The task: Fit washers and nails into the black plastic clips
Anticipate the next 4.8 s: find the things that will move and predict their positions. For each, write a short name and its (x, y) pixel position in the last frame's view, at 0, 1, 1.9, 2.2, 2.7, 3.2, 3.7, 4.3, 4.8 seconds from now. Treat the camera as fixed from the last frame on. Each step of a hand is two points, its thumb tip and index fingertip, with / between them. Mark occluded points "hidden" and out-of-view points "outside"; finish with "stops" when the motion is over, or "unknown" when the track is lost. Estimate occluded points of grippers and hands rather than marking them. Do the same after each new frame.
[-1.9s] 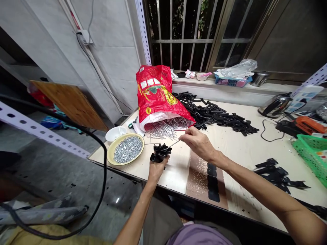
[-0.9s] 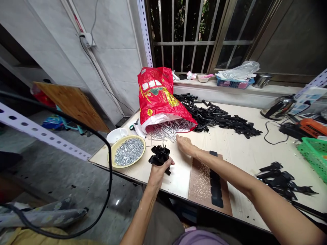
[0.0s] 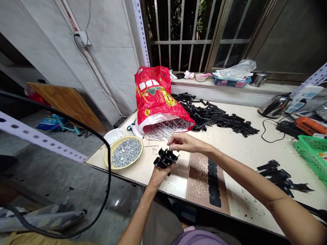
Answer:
bunch of black plastic clips: (166, 159) (163, 159) (162, 160) (154, 158) (156, 153) (151, 150) (162, 146) (178, 146) (184, 135)
left hand: (174, 164)/(170, 159) (172, 164)/(166, 158) (168, 164)/(163, 155) (163, 161)/(158, 156) (165, 157)/(161, 153) (163, 153)/(160, 153) (169, 151)/(166, 152) (182, 150)/(180, 146) (191, 140)/(186, 135)

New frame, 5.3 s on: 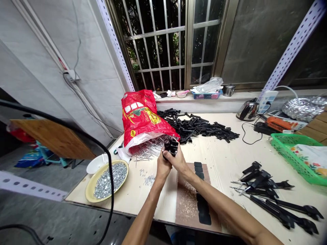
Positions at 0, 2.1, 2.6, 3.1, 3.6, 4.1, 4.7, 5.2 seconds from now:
bunch of black plastic clips: (171, 146) (192, 146) stops
black plastic clip with nail: hidden hidden (189, 171) (186, 178) (197, 177) (200, 179) (221, 172) (225, 189)
left hand: (174, 156)/(172, 150) (192, 178)/(196, 165) (143, 187)/(144, 189) (161, 178)/(162, 177) (170, 176)/(170, 174) (174, 176)/(174, 176) (190, 180)/(185, 170) (189, 179)/(184, 171)

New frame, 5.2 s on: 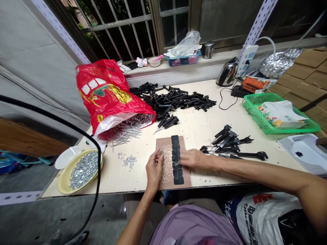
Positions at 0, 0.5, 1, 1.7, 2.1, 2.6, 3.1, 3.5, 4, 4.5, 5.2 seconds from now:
black plastic clip with nail: (196, 156) (195, 148) (200, 155) hidden hidden hidden hidden hidden hidden hidden hidden
black plastic clip with nail: hidden hidden hidden hidden (169, 123) (166, 125) (163, 145) (170, 147) (175, 151) (178, 153) (196, 141)
left hand: (162, 156)/(159, 149) (161, 156)/(159, 149) (161, 156)/(159, 149) (159, 156)/(158, 150) (124, 167)/(127, 161) (128, 175)/(131, 173) (133, 157)/(136, 156) (140, 154)/(142, 153) (146, 153)/(147, 151) (151, 154)/(152, 151) (162, 153)/(156, 147)
right hand: (181, 158)/(182, 161) (182, 154)/(184, 158) (186, 158)/(188, 160) (179, 134)/(181, 134) (157, 131)/(158, 132) (155, 128)/(153, 127) (142, 154)/(140, 154) (148, 152)/(148, 152) (156, 153)/(154, 152) (159, 154)/(157, 154) (182, 153)/(182, 157)

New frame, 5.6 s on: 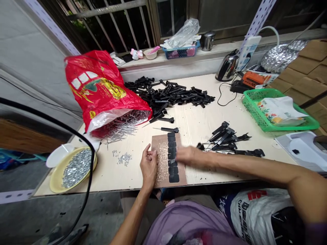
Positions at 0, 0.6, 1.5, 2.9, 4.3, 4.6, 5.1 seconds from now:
black plastic clip with nail: (194, 145) (197, 157) (195, 128) stops
black plastic clip with nail: (169, 129) (169, 129) (168, 126) (161, 146) (173, 150) (182, 148) (190, 142)
left hand: (156, 151)/(150, 144) (156, 151)/(150, 144) (128, 159)/(131, 157) (137, 150)/(138, 147) (156, 148)/(156, 147) (161, 150)/(162, 146) (158, 149)/(156, 142)

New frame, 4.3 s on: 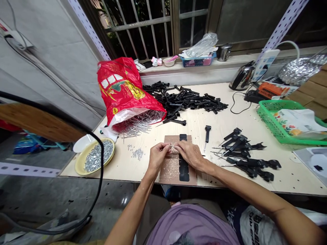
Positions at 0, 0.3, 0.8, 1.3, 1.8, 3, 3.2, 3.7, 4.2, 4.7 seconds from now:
black plastic clip with nail: (186, 150) (196, 148) (204, 145) (203, 152) (206, 138) hidden hidden hidden hidden hidden
black plastic clip with nail: hidden hidden hidden hidden hidden (173, 123) (175, 129) (177, 147) (182, 148) (184, 150)
left hand: (172, 145)/(171, 145) (175, 147)/(176, 145) (173, 147)/(170, 140) (173, 146)/(168, 139) (172, 145)/(167, 139) (144, 155)/(145, 155) (145, 155)/(147, 156) (153, 148)/(154, 147) (157, 148)/(159, 147) (165, 149)/(166, 150)
right hand: (176, 147)/(177, 148) (181, 147)/(179, 147) (190, 151)/(189, 157) (189, 144)/(187, 140) (194, 136)/(193, 137) (165, 125)/(162, 126) (166, 133)/(160, 130) (162, 148)/(160, 148) (165, 149)/(166, 149) (171, 149)/(172, 153)

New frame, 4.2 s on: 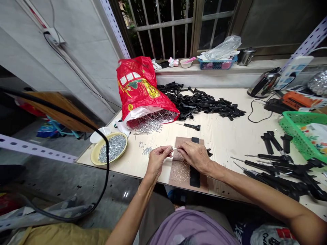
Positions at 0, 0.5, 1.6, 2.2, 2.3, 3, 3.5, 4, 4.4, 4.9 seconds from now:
black plastic clip with nail: (192, 127) (192, 127) (192, 127) (192, 127) (192, 126) (198, 132) (194, 142) (192, 145) (195, 147) (200, 149)
left hand: (171, 148)/(172, 147) (178, 151)/(179, 151) (183, 151)/(178, 143) (181, 152)/(177, 145) (176, 152)/(174, 145) (150, 146)/(151, 148) (152, 146)/(154, 148) (168, 142)/(169, 142) (172, 142)/(172, 141) (177, 145)/(177, 143)
right hand: (179, 150)/(180, 150) (185, 151)/(185, 155) unknown

